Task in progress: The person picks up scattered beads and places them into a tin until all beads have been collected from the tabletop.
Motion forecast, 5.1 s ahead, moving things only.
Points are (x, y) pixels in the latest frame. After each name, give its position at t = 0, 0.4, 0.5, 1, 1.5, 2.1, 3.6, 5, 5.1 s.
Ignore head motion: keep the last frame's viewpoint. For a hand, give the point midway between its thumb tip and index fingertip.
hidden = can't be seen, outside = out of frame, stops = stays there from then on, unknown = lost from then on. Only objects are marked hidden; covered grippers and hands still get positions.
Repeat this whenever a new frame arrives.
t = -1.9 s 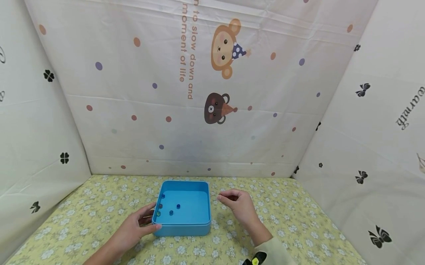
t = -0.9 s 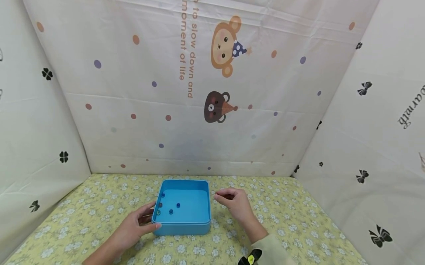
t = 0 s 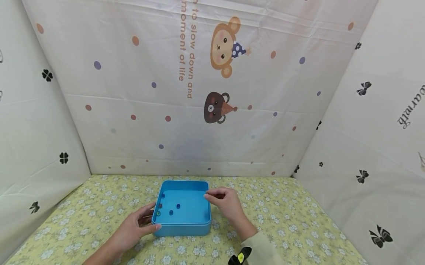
small translucent glass bead: (205, 194) (201, 194) (199, 194) (192, 195) (185, 196) (178, 199) (174, 208) (163, 212) (163, 212)
right hand: (205, 197) (201, 196) (199, 197) (192, 197) (185, 198) (177, 201) (174, 208) (178, 202) (180, 201)

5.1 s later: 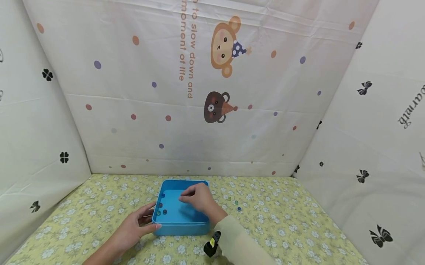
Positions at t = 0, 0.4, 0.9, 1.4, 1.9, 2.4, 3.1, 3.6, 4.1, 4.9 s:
right hand: (180, 201) (187, 193) (204, 186) (222, 187) (232, 195) (237, 203) (239, 211) stops

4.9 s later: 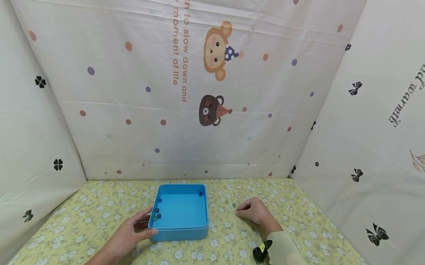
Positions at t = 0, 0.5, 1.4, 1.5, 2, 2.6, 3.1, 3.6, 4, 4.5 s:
blue glass bead: (236, 212) (236, 212) (235, 212) (235, 212) (233, 210) (224, 206) (214, 202) (207, 200) (202, 199) (195, 197)
right hand: (238, 216) (237, 216) (237, 215) (237, 214) (234, 214) (224, 209) (215, 204) (207, 202) (202, 200) (195, 199)

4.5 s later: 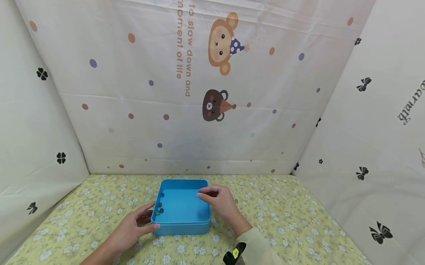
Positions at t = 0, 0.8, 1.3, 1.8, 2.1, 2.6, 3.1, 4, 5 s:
blue glass bead: (198, 193) (189, 191) (183, 192) (179, 192) (177, 193) (175, 197) (175, 200) (176, 205) (177, 209)
right hand: (198, 195) (188, 193) (182, 194) (178, 194) (176, 196) (174, 198) (174, 202) (175, 204) (179, 200)

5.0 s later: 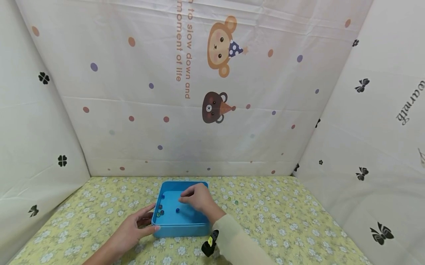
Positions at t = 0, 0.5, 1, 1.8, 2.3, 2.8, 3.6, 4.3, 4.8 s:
right hand: (179, 202) (184, 197) (192, 190) (211, 189) (222, 189) (230, 191) (236, 197) (237, 201) (237, 205)

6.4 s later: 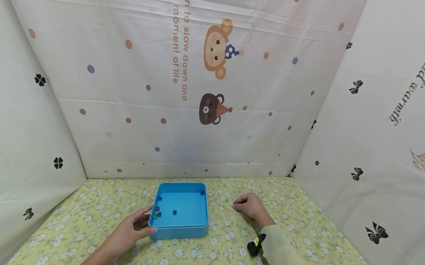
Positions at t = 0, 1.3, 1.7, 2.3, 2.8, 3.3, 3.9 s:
right hand: (235, 208) (235, 208) (235, 208) (235, 209) (234, 207) (232, 206) (226, 205)

